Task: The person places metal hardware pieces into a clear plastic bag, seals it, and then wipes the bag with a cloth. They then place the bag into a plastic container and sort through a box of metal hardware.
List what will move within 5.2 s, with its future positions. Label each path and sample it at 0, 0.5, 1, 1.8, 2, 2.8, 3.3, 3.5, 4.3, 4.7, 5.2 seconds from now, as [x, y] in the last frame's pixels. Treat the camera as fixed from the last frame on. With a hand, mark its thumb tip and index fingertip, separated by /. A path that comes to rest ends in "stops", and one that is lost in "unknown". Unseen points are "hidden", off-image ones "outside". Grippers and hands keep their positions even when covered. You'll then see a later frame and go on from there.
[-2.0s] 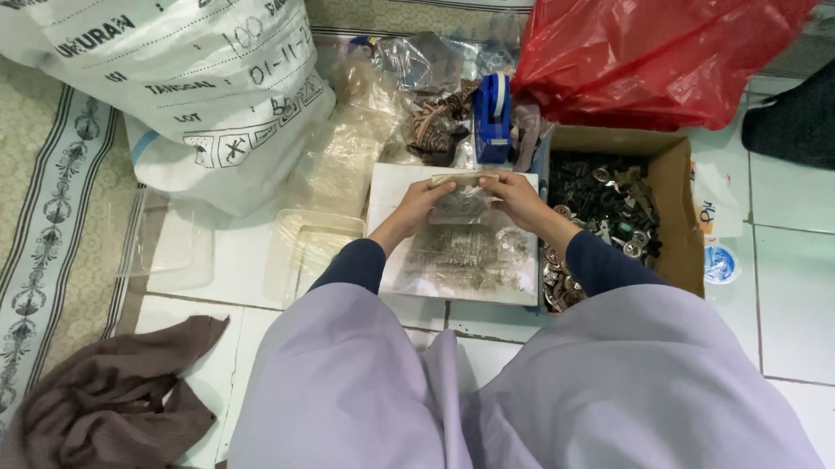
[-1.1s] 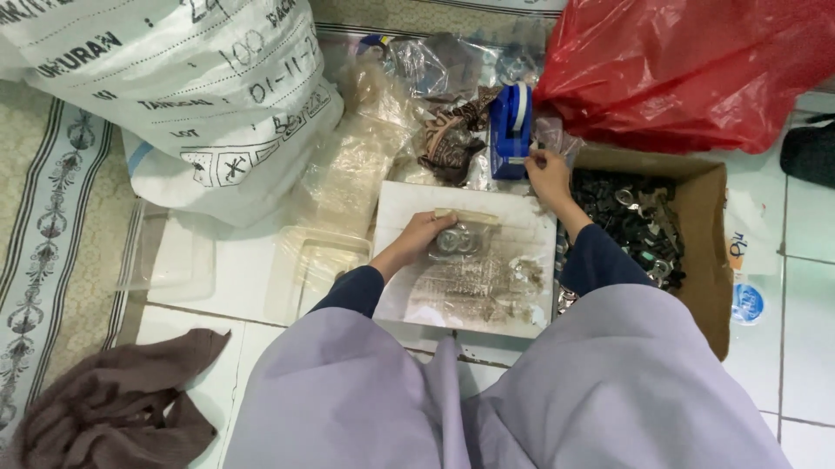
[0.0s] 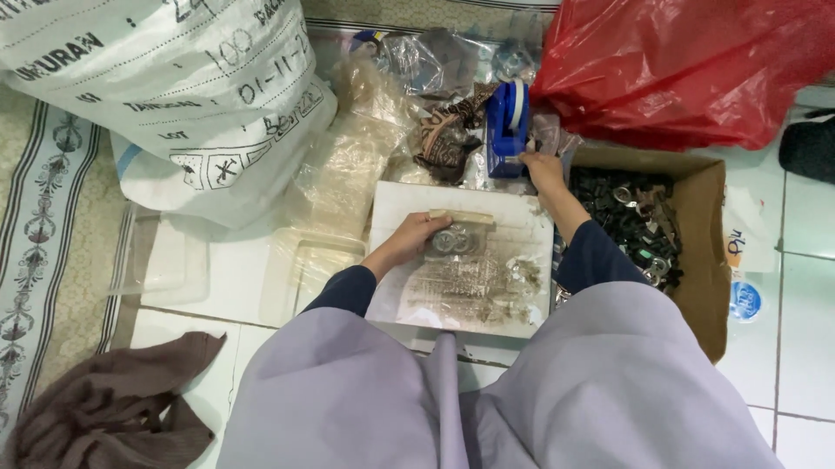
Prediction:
clear plastic packet of metal hardware: [458, 234] [459, 237] [460, 237] [460, 239] [461, 237] [505, 246] [501, 249] [501, 250] [446, 244] [363, 256] [309, 262]
left hand: [458, 219]/[458, 229] [463, 219]/[460, 229] [460, 220]/[461, 229] [458, 225]/[460, 227] [459, 222]/[460, 221] [509, 243]/[506, 234] [504, 243]/[503, 239] [511, 251]/[506, 240] [464, 246]/[460, 231] [363, 269]/[361, 239] [303, 281]/[306, 270]
right hand: [517, 151]/[524, 152] [514, 166]/[528, 168] [507, 172]/[524, 169] [525, 178]/[521, 183] [529, 171]/[530, 166] [517, 242]/[514, 232] [505, 244]/[509, 248] [508, 249]/[531, 247] [462, 228]/[459, 222] [388, 246]/[380, 238] [325, 256]/[317, 238]

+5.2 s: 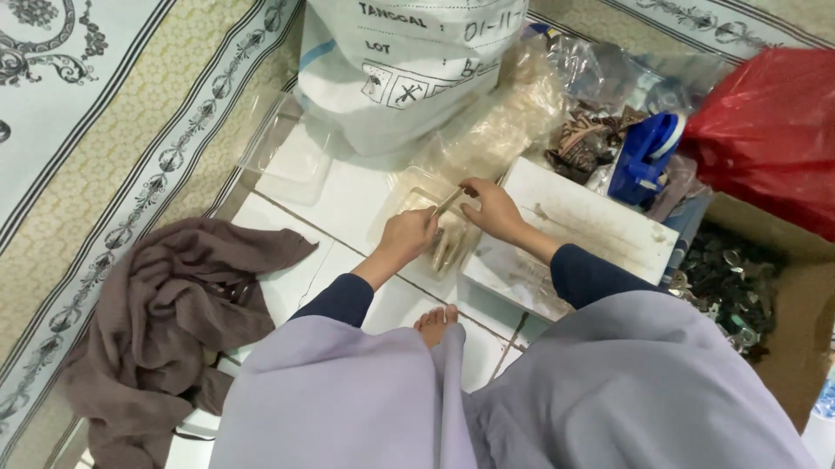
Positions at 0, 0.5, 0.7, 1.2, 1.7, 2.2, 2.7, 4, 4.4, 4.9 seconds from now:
clear plastic packet of metal hardware: [446, 205] [434, 225] [435, 229] [442, 236] [441, 235] [439, 236] [443, 246] [445, 239] stops
left hand: [439, 219]/[437, 212] [434, 241]/[430, 244] [435, 244]/[433, 246] [447, 253]/[437, 250] [440, 248]/[433, 241] [434, 247]/[427, 241] [467, 266]/[440, 246] [454, 289]/[440, 225] [453, 287]/[444, 228] [457, 277]/[436, 232]
right hand: [462, 205]/[460, 186] [451, 231]/[443, 226] [447, 232]/[443, 229] [452, 236]/[451, 233] [459, 249]/[454, 246] [449, 246]/[447, 244] [452, 238]/[447, 236] [467, 230]/[451, 220] [467, 237]/[452, 221] [471, 229]/[456, 219]

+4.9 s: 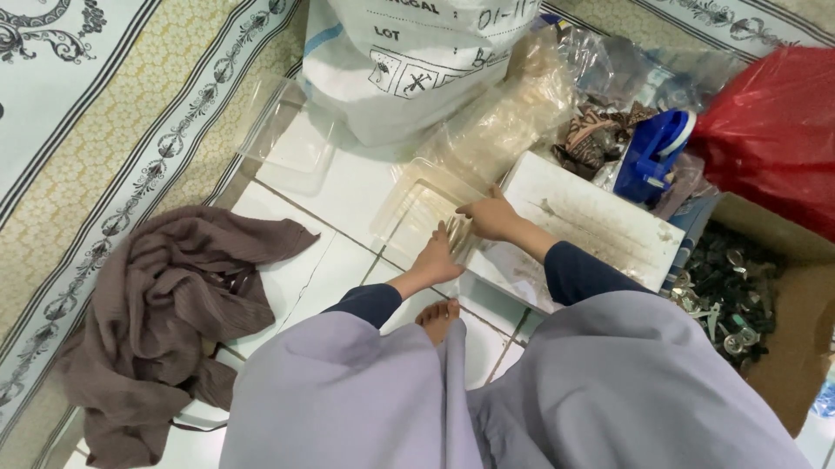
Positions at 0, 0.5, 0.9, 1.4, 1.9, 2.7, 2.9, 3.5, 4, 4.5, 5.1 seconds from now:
left hand: [462, 271]/[441, 225] [464, 253]/[446, 216] [447, 238]/[442, 232] [440, 228]/[435, 227] [448, 235]/[446, 232] [457, 238]/[440, 221] [450, 235]/[440, 231] [452, 245]/[449, 236] [447, 227]/[439, 224] [534, 145]/[523, 134] [585, 156]/[571, 151]
right hand: [476, 223]/[461, 213] [473, 217]/[464, 207] [473, 219]/[464, 213] [471, 227]/[457, 214] [470, 228]/[454, 215] [478, 221]/[453, 211] [473, 222]/[452, 213] [472, 228]/[453, 219] [472, 228]/[451, 214] [574, 141]/[573, 131] [580, 157]/[576, 158]

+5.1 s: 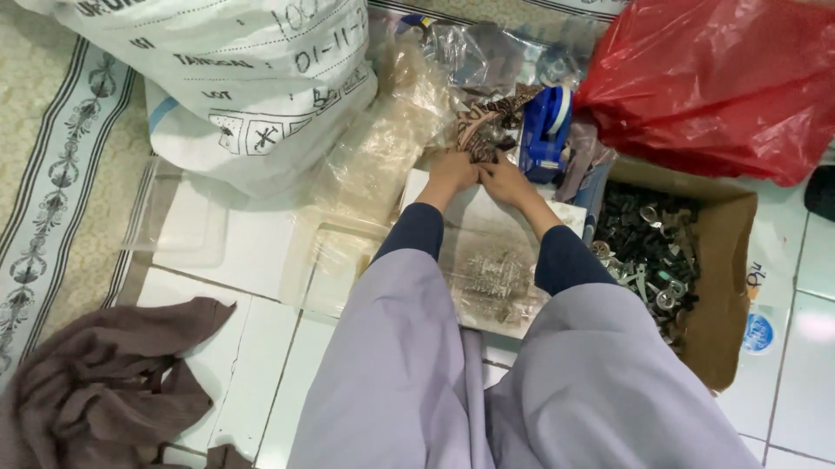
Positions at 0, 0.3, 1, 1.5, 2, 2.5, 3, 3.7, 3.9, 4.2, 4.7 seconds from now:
brown patterned cloth: [485, 130] [485, 133] [560, 201] [553, 250] [515, 280] [503, 279] [504, 314] [487, 254] [498, 280] [500, 298] [492, 308]
left hand: [480, 166]/[469, 161] [478, 166]/[470, 160] [553, 234]/[520, 187] [487, 234]/[500, 233] [524, 251]/[535, 248] [525, 272]/[521, 276] [524, 280]/[517, 314] [499, 261]/[507, 259] [515, 279]/[520, 272] [513, 276]/[522, 277] [504, 263]/[504, 275]
right hand: [475, 168]/[476, 167] [481, 164]/[477, 155] [599, 187]/[593, 164] [608, 231]/[594, 211] [588, 224]/[591, 203] [673, 221]/[582, 198] [646, 255]/[546, 229] [686, 249]/[579, 227] [676, 252]/[573, 226] [654, 260]/[559, 239] [665, 262]/[566, 235]

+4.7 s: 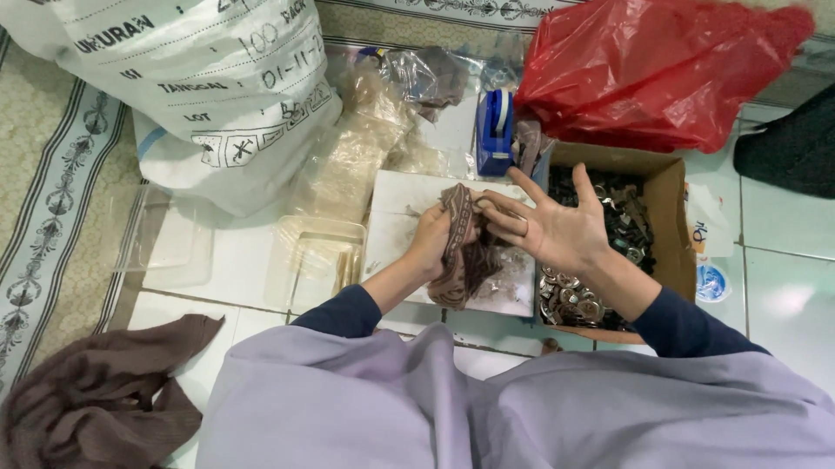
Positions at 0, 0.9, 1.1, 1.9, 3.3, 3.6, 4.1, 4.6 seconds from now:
brown patterned cloth: [462, 244] [459, 239] [458, 224] [461, 235] [470, 219] [468, 229] [467, 222] [475, 236]
left hand: [467, 203]/[468, 214] [456, 213]/[461, 212] [470, 209]/[477, 205] [476, 206]/[480, 215] [484, 216]/[486, 215] [481, 198]/[497, 207] [484, 211]/[482, 217] [484, 207]/[509, 212]
right hand: [587, 165]/[513, 168] [593, 167]/[520, 166] [585, 169]/[507, 174] [575, 175]/[498, 179] [559, 181]/[482, 208] [552, 185]/[481, 213] [559, 182]/[486, 212] [551, 200]/[473, 223]

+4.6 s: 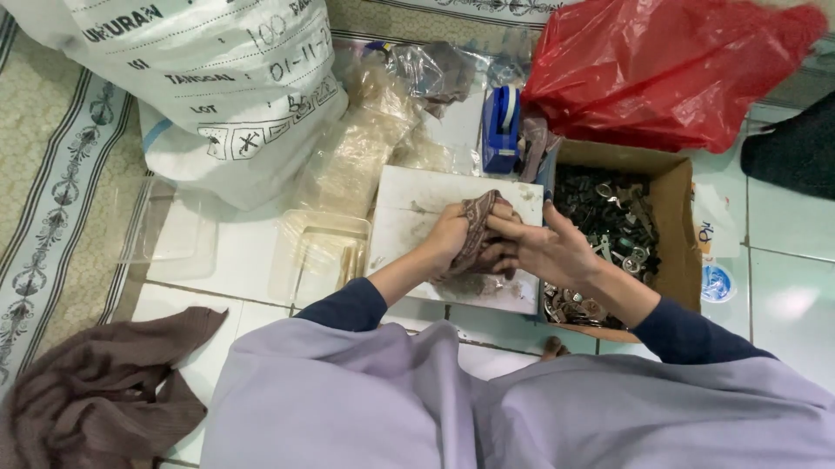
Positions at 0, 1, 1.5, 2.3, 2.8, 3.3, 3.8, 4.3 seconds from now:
brown patterned cloth: [479, 234] [483, 250] [478, 256] [489, 295] [508, 248] [517, 230] [513, 233] [521, 222]
left hand: [488, 206]/[513, 212] [487, 225]/[490, 241] [503, 220]/[510, 238] [503, 253]/[513, 265] [433, 142]/[479, 147] [430, 168]/[465, 151] [448, 185]/[470, 157] [440, 185]/[477, 163]
right hand: [556, 200]/[477, 222] [487, 233]/[495, 235] [496, 235]/[487, 245] [504, 254]/[484, 256] [525, 244]/[515, 252] [518, 205]/[504, 209] [507, 196]/[489, 214] [517, 195]/[507, 195]

